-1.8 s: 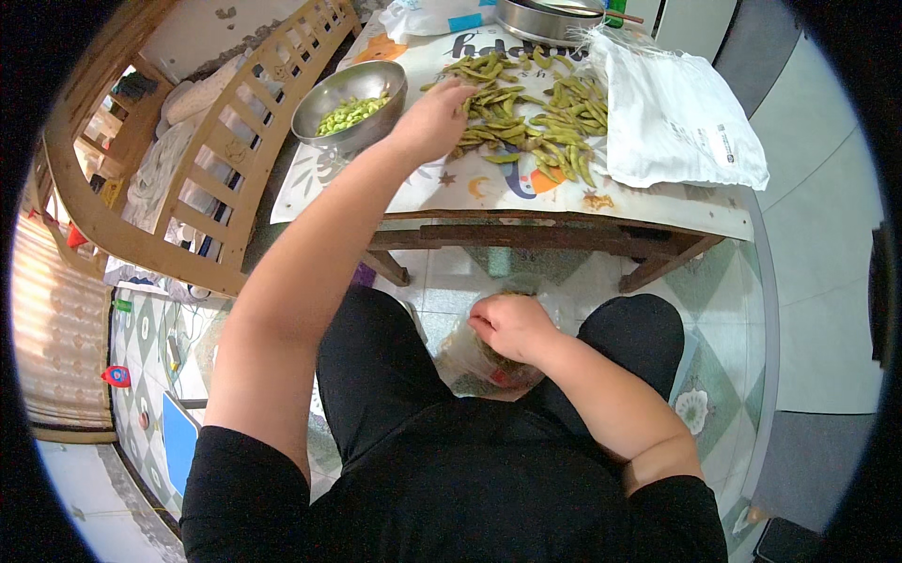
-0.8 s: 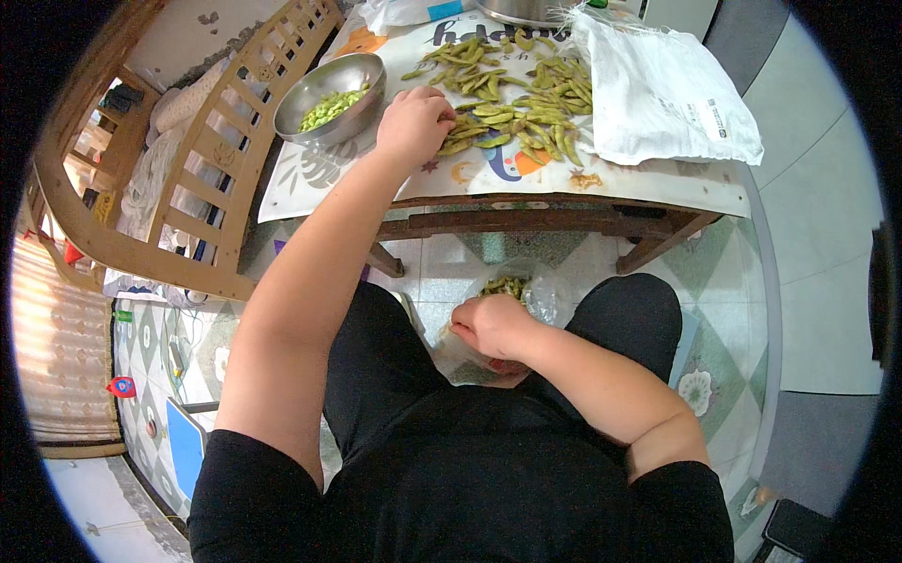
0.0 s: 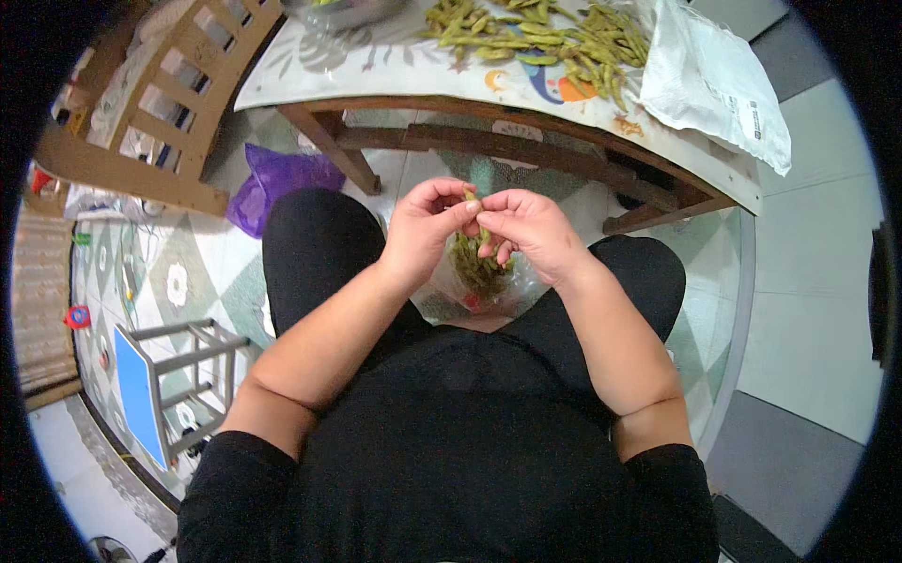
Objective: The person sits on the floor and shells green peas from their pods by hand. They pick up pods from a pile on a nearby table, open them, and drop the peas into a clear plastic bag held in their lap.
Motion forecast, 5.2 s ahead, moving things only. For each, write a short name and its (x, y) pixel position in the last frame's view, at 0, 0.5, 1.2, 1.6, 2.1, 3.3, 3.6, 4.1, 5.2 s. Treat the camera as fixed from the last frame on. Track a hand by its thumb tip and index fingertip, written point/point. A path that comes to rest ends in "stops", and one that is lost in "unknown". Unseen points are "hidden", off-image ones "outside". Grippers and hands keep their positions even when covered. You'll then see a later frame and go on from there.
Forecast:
green bean pod: (472, 207) (479, 233) (476, 217) (478, 209) (478, 205) (466, 197) (473, 193) (465, 196) (490, 195)
left hand: (473, 207)/(470, 193) (475, 219)/(476, 215) (459, 197)/(475, 201) (467, 205)/(478, 199) (467, 201)/(478, 203) (464, 199)/(466, 204) stops
right hand: (484, 214)/(476, 214) (483, 224)/(481, 237) (478, 208)/(476, 217) (481, 208)/(487, 208) (479, 198)/(481, 199) (479, 206)/(479, 215) (485, 198)/(484, 206) (480, 203)/(481, 204) (506, 206)/(508, 195)

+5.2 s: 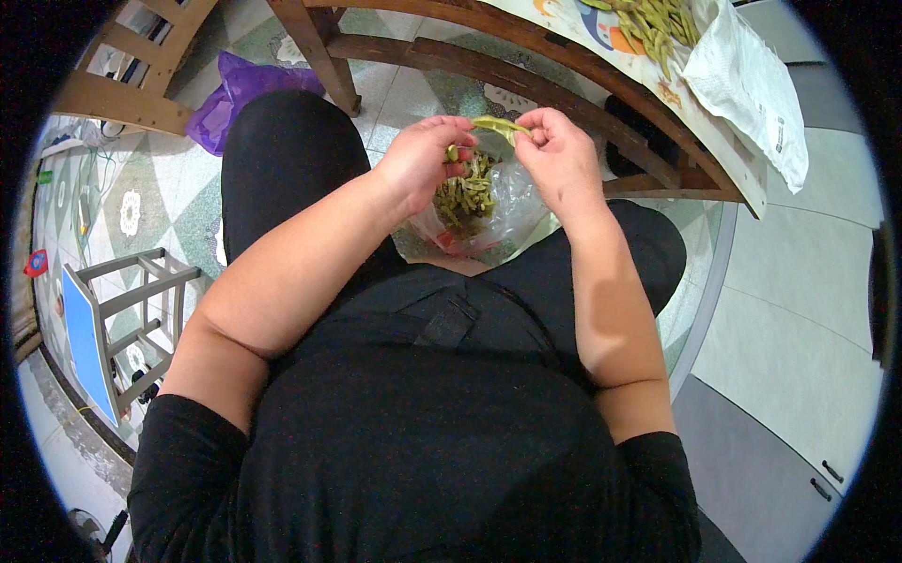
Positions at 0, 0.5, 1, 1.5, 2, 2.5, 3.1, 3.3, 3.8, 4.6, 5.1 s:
short green bean pod: hidden hidden outside (561, 94) (501, 140) (500, 141) (498, 162) hidden hidden hidden hidden
green bean pod: hidden hidden hidden hidden hidden hidden hidden hidden outside (497, 139) (494, 158)
left hand: (464, 126)/(474, 127) (497, 165)/(496, 171) (494, 191)/(486, 170) (509, 162)/(512, 148) (497, 140)/(505, 136) (491, 134)/(496, 140) (494, 140)/(492, 154) (503, 155)/(492, 169) (507, 161)/(488, 171) (493, 129)/(501, 121) (490, 144)/(489, 144)
right hand: (517, 141)/(520, 131) (527, 109)/(534, 108) outside (569, 98)/(566, 96) (518, 146)/(513, 144) (508, 150)/(500, 154) (520, 167)/(525, 166) (532, 130)/(535, 130) outside (506, 143)/(494, 137) (491, 157)/(490, 168)

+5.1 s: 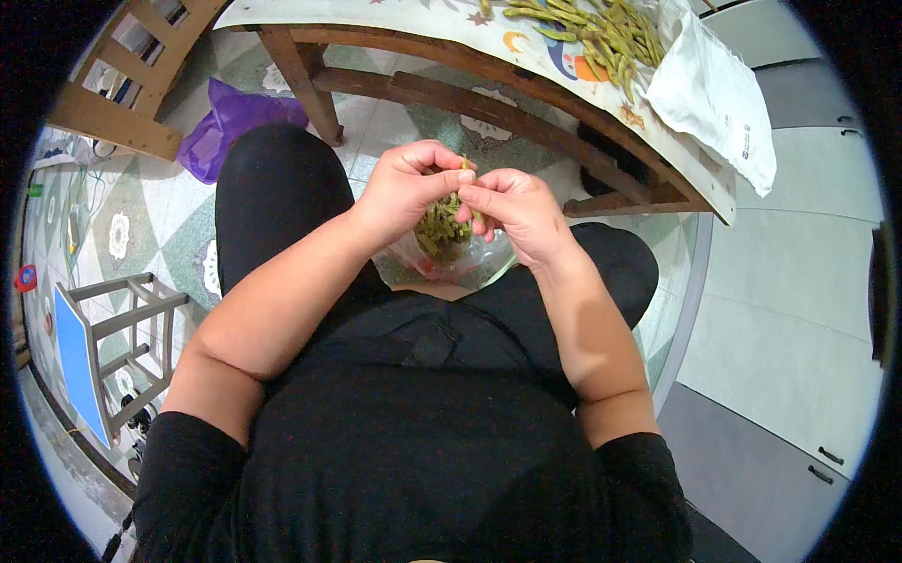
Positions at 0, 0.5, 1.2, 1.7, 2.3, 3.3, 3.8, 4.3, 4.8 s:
green bean pod: (469, 189) (468, 192) (475, 178) (461, 171) (466, 162) (456, 158) (458, 156) (452, 162) (466, 161)
left hand: (466, 176)/(464, 175) (465, 173)/(463, 177) (458, 153)/(474, 159) (453, 153)/(455, 163) (456, 160)/(470, 160) (454, 156)/(450, 163) (450, 156)/(452, 159) (447, 162)/(457, 158) (460, 162)/(467, 161)
right hand: (467, 188)/(466, 198) (470, 178)/(462, 195) (479, 165)/(461, 184) (471, 173)/(468, 182) (470, 166)/(471, 169) (469, 168)/(461, 176) (471, 167)/(465, 175) (466, 172)/(468, 170) (477, 159)/(471, 171)

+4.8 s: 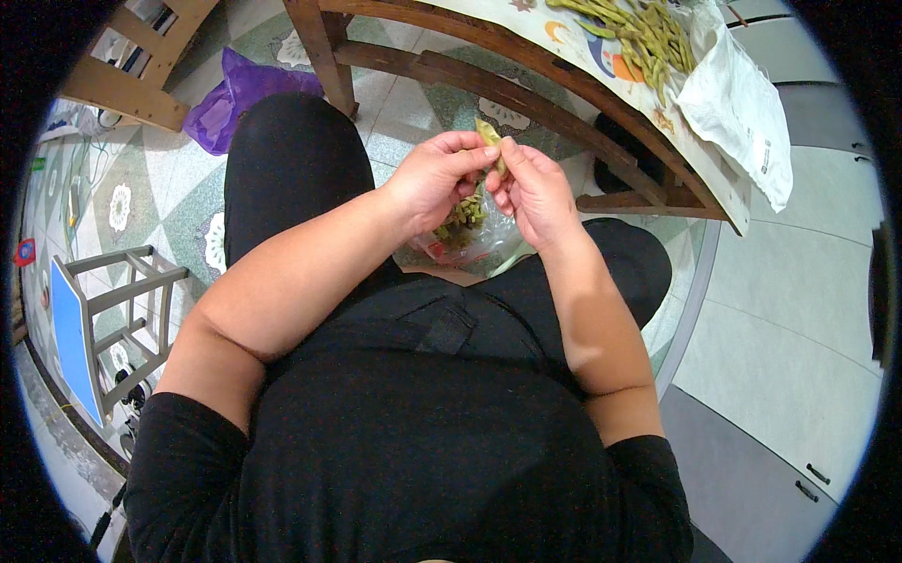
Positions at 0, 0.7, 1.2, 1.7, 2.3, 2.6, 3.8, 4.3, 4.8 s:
green bean pod: hidden hidden hidden hidden hidden hidden (496, 165) (494, 183) (493, 164)
handful of shelled green beans: (467, 176) (467, 178) (466, 177) (469, 177) hidden hidden (458, 152) (462, 162) (465, 172)
left hand: (488, 147)/(494, 147) (482, 146)/(487, 143) (477, 143)/(486, 150) (478, 143)/(492, 144) (469, 136)/(475, 157) (487, 161)/(484, 181) (495, 157)/(501, 142) (490, 162)/(488, 157) (476, 141)/(485, 145)
right hand: (506, 146)/(498, 157) (503, 148)/(498, 153) (507, 146)/(502, 139) (494, 156)/(495, 140) (518, 155)/(520, 156) (575, 56)/(581, 56) (508, 167)/(501, 165) (499, 171)/(497, 181) (498, 158)/(500, 169)

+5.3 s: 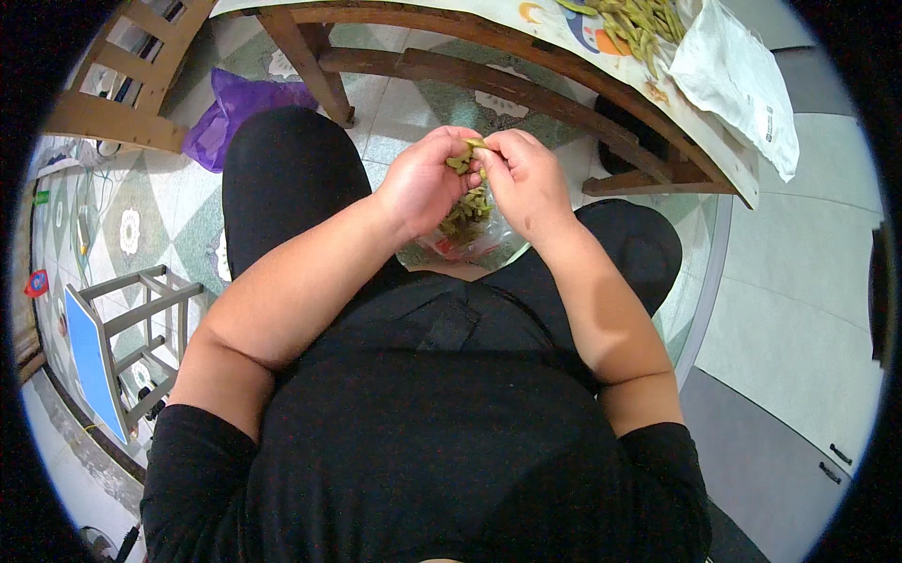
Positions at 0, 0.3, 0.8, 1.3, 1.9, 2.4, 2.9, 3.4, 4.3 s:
green bean pod: (478, 149) (486, 143) (486, 143) (471, 129) (477, 128) (469, 134) (466, 138) (485, 124) hidden
handful of shelled green beans: (458, 165) (463, 174) (462, 175) (454, 177) (454, 178) (460, 171) (456, 171) (447, 169) (398, 136)
left hand: (463, 146)/(476, 136) (475, 139)/(480, 140) (473, 143)/(480, 140) (477, 136)/(477, 142) (472, 138)/(472, 147) (463, 139)/(480, 144) (465, 140)/(475, 144) (468, 129)/(467, 141) (432, 146)/(429, 146)
right hand: (483, 155)/(488, 151) (489, 144)/(485, 148) (492, 140)/(488, 144) (493, 136)/(486, 146) (487, 150)/(488, 160) (486, 151)/(492, 153) (479, 157)/(492, 159) (497, 145)/(507, 153) (455, 186)/(456, 182)

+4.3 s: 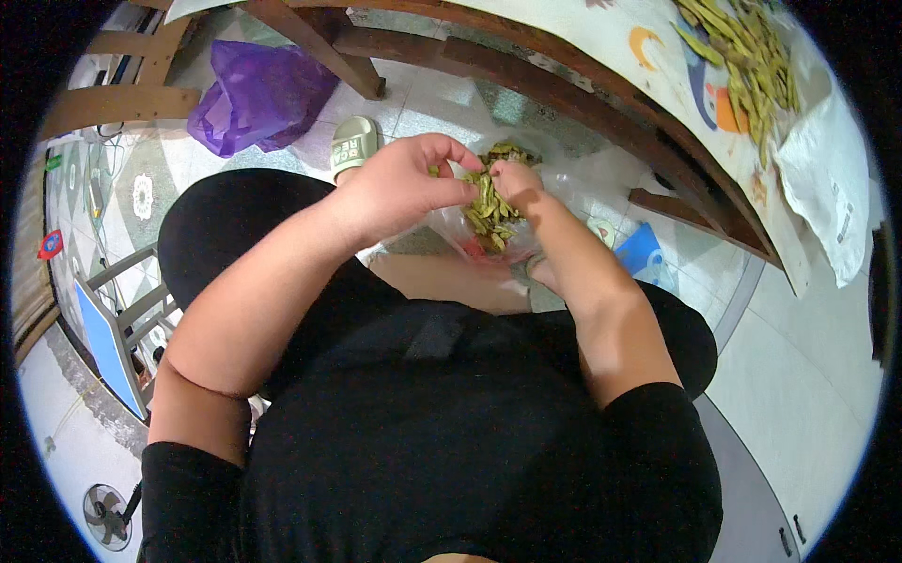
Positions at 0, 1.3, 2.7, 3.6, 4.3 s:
green bean pod: hidden hidden (619, 119) (536, 240) (533, 201)
handful of shelled green beans: (434, 170) hidden hidden hidden (512, 240)
left hand: (475, 194)/(471, 183) (483, 145)/(494, 148) (500, 209)/(522, 198) (526, 224)/(529, 235) (524, 203)/(528, 200)
right hand: (493, 179)/(495, 173) (499, 191)/(503, 185) (641, 157)/(616, 157) (553, 253)/(545, 261) (547, 226)/(544, 216)

